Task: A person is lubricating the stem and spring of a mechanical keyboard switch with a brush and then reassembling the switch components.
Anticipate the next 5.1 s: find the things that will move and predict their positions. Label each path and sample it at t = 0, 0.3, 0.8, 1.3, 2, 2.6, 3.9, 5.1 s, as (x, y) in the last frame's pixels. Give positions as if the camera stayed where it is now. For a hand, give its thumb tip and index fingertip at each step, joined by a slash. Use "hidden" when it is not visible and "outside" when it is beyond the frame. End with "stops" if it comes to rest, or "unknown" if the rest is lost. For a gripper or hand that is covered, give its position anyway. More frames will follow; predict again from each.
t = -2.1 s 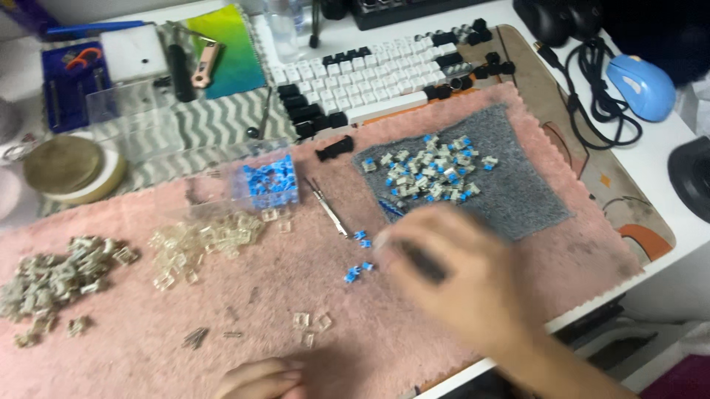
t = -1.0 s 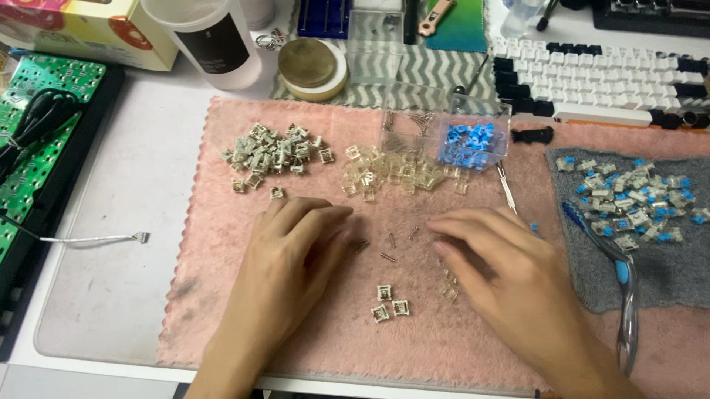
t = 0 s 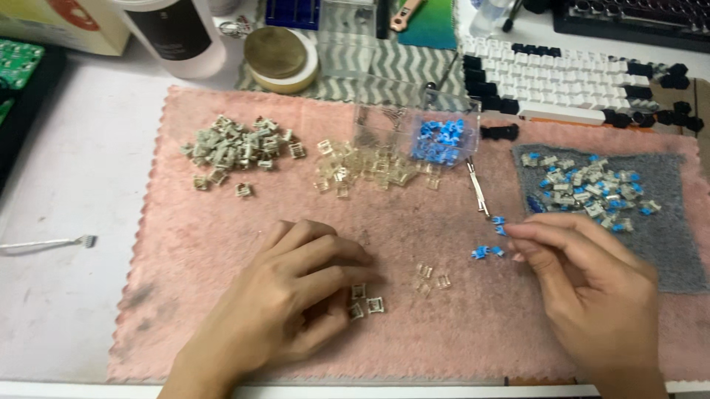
blue switch stem: (477, 255) (477, 255) (478, 255) (470, 282) (481, 294) (462, 317) (452, 347) (442, 334)
clear switch top housing: (422, 287) (422, 287) (422, 287) (422, 287) (448, 299) (438, 296) (451, 349) (441, 333)
left hand: (350, 293)/(379, 279) (358, 290)/(372, 284) (355, 273)/(374, 257) (421, 285)/(433, 265) (466, 322)/(461, 288) (449, 318)/(443, 283) (472, 378)/(453, 332) (458, 365)/(444, 320)
right hand: (524, 236)/(509, 228) (502, 264)/(483, 240) (490, 267)/(480, 251) (484, 298)/(466, 274) (489, 304)/(491, 295) (457, 322)/(470, 306) (463, 369)/(468, 344) (477, 367)/(480, 341)

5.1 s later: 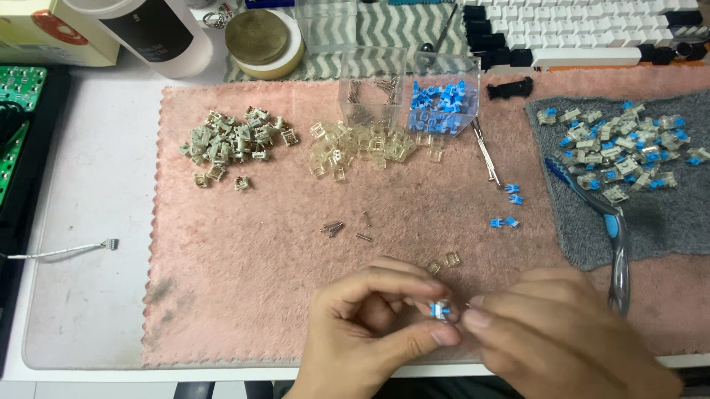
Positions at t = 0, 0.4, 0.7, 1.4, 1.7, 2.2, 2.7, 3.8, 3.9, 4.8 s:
blue switch stem: (439, 310) (437, 309) (435, 308) (434, 307) (423, 306) (306, 273) (318, 285) (313, 287) (315, 289) (326, 298)
clear switch top housing: (442, 309) (441, 310) (439, 309) (437, 308) (427, 307) (307, 274) (320, 286) (314, 286) (317, 289) (329, 297)
beige switch bottom housing: (380, 286) (380, 286) (380, 286) (380, 286) (380, 286) (380, 286) (396, 286) (375, 265) (377, 267) (403, 280)
small metal spring: hidden (463, 308) (460, 307) (456, 304) (443, 306) (316, 274) (330, 286) (326, 287) (328, 290) (340, 294)
left hand: (452, 342)/(437, 297) (449, 334)/(437, 300) (447, 329)/(436, 297) (445, 326)/(436, 299) (434, 329)/(424, 298) (312, 293)/(299, 263) (322, 311)/(314, 278) (320, 311)/(312, 278) (322, 315)/(314, 281) (338, 320)/(327, 284)
right hand: (478, 343)/(478, 316) (467, 321)/(512, 360) (463, 315)/(515, 359) (461, 320)/(502, 348) (469, 324)/(463, 301) (386, 313)/(375, 285) (390, 291)/(382, 281) (362, 284)/(354, 263) (359, 285)/(358, 268) (393, 298)/(400, 271)

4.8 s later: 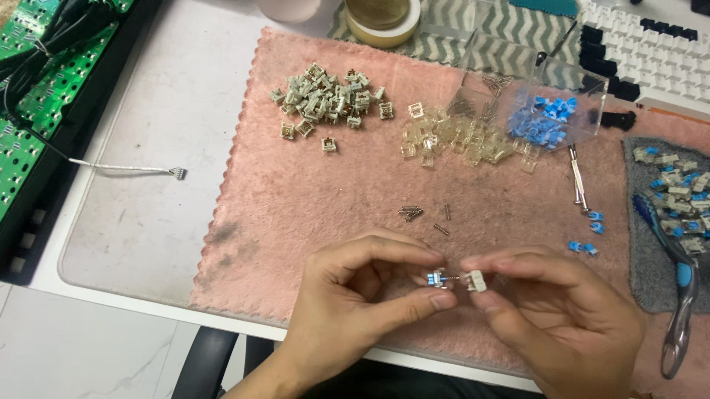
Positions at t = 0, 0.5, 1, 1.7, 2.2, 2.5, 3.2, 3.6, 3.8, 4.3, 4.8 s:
blue switch stem: (435, 279) (434, 282) (433, 284) (458, 291) (461, 309) (464, 308) (461, 305) (488, 318) (518, 325) (608, 346) hidden
clear switch top housing: (438, 279) (438, 283) (439, 284) (463, 286) (464, 308) (467, 307) (464, 306) (490, 321) (518, 330) hidden hidden
beige switch bottom housing: (476, 280) (472, 279) (464, 282) (471, 285) (472, 307) (474, 306) (472, 305) (499, 324) (526, 335) hidden hidden
left hand: (446, 304)/(439, 266) (444, 310)/(436, 271) (445, 308)/(440, 273) (445, 302)/(456, 284) (450, 313)/(445, 303) (450, 313)/(454, 302) (462, 322)/(458, 286) (484, 337)/(470, 270) (514, 340)/(501, 272) (560, 357)/(549, 293) (645, 357)/(645, 296)
right hand: (477, 296)/(496, 270) (472, 295)/(487, 265) (466, 298)/(484, 268) (476, 292)/(482, 286) (497, 311)/(506, 319) (498, 314)/(509, 323) (496, 327)/(502, 351) (505, 326)/(506, 305) (539, 337)/(530, 319) (661, 370)/(643, 343) outside

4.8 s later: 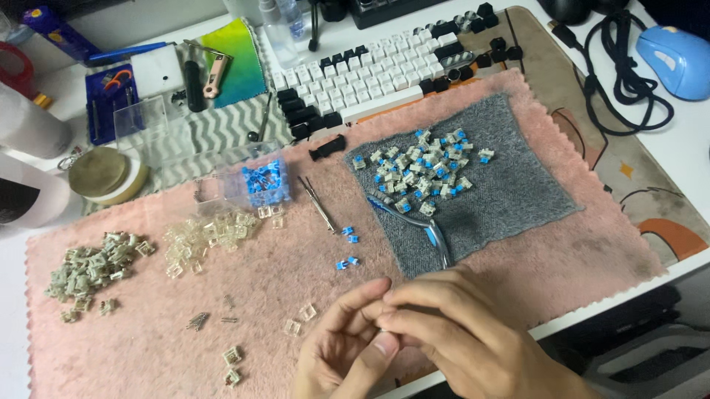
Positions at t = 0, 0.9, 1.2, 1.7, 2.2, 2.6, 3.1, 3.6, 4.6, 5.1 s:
blue switch stem: hidden hidden hidden (448, 210) (438, 213) (430, 215) (419, 218) stops
blue switch stem: (354, 262) (354, 262) (354, 262) (354, 262) (354, 262) (354, 262) hidden hidden (302, 350) (329, 326)
beige switch bottom housing: hidden (403, 341) (422, 286) (450, 207) hidden hidden hidden hidden hidden hidden
left hand: (390, 343)/(385, 285) (399, 348)/(395, 328) (402, 348)/(393, 325) (401, 337)/(402, 328) (302, 371)/outside (218, 388)/(201, 371) (203, 394)/(195, 367) (180, 394)/(191, 356) (176, 382)/(179, 371) (226, 382)/(233, 350)
right hand: (411, 334)/(382, 318) (402, 340)/(394, 323) (409, 340)/(393, 332) (450, 222)/(451, 199) (431, 231)/(428, 229) (350, 274)/(343, 266) (340, 276)/(335, 284) (315, 330)/(301, 326) (276, 371)/(278, 364) (314, 349)/(316, 337)

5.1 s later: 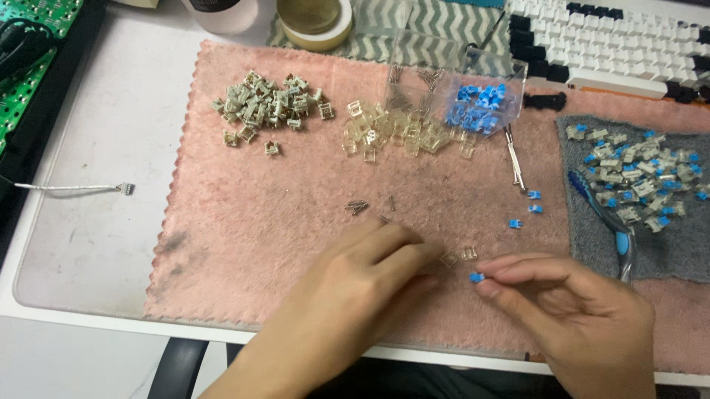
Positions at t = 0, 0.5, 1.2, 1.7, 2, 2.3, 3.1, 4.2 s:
blue switch stem: (476, 277) (471, 292) (471, 288) (479, 299) (491, 305) (491, 304) (449, 307) (407, 309)
clear switch top housing: (449, 258) (453, 272) (458, 294) (446, 282) (463, 290) (471, 296) (449, 308) (389, 302)
left hand: (439, 283)/(443, 257) (452, 277)/(452, 272) (462, 311)/(465, 293) (451, 306)/(441, 277) (466, 314)/(461, 254) (466, 311)/(468, 261) (448, 325)/(446, 289) (366, 323)/(362, 280)
right hand: (482, 293)/(500, 284) (477, 301)/(485, 293) (485, 300)/(485, 287) (494, 302)/(501, 301) (512, 305)/(516, 304) (509, 304)/(516, 300) (470, 319)/(466, 307) (409, 302)/(418, 312)

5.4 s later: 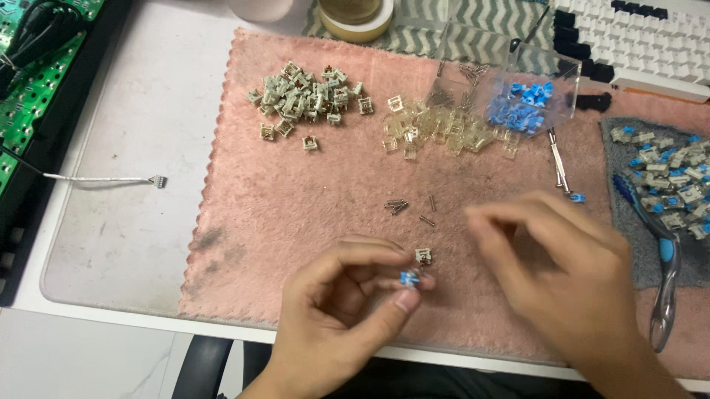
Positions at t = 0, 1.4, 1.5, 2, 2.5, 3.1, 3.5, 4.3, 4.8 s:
blue switch stem: (409, 278) (395, 263) (392, 259) (379, 244) (383, 247) (397, 260) (400, 264) (409, 272) (413, 280)
clear switch top housing: (410, 277) (397, 263) (394, 259) (379, 244) (384, 247) (399, 260) (403, 264) (413, 272) (418, 279)
beige switch bottom housing: (423, 256) hidden hidden hidden (435, 250) (432, 260) (435, 265) (433, 268) (434, 278)
small metal spring: (432, 203) (409, 264) (409, 260) (391, 251) (395, 251) (410, 264) (412, 265) hidden hidden
left hand: (414, 301)/(406, 264) (402, 285)/(400, 254) (396, 282)/(396, 250) (374, 263)/(374, 230) (380, 264)/(380, 235) (397, 285)/(390, 251) (404, 290)/(393, 257) (415, 297)/(401, 260) (419, 298)/(400, 247)
right hand: (473, 218)/(471, 223) (417, 269)/(420, 263) (423, 269)/(417, 250) (431, 272)/(413, 256) (436, 262)/(425, 240) (432, 279)/(427, 249) (431, 282)/(432, 250) (440, 285)/(429, 269) (447, 290)/(452, 279)

